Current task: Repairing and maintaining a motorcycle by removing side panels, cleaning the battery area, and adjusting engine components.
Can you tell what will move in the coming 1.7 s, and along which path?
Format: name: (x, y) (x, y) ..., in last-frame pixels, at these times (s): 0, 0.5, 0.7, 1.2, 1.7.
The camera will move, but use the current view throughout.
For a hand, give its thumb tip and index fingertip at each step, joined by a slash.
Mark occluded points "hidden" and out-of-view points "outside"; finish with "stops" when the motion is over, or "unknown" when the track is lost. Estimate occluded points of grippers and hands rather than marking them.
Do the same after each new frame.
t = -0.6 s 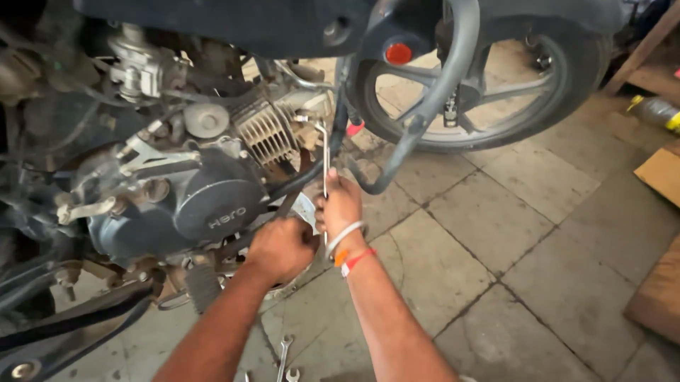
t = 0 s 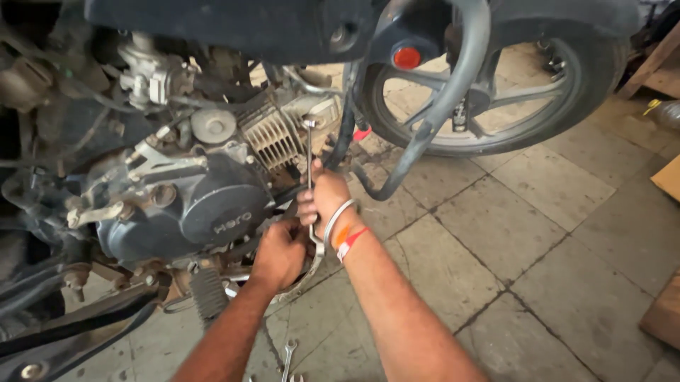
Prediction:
long silver ring spanner: (310, 180) (309, 176) (309, 176) (355, 235) (337, 185)
left hand: (304, 228)/(307, 236) (297, 218)/(296, 220) (295, 217)/(294, 219) (293, 220)/(300, 240) (290, 222)/(299, 241)
right hand: (316, 159)/(305, 181) (300, 182)/(310, 199) (300, 183)/(308, 200) (349, 248)/(347, 259) (334, 204)/(336, 179)

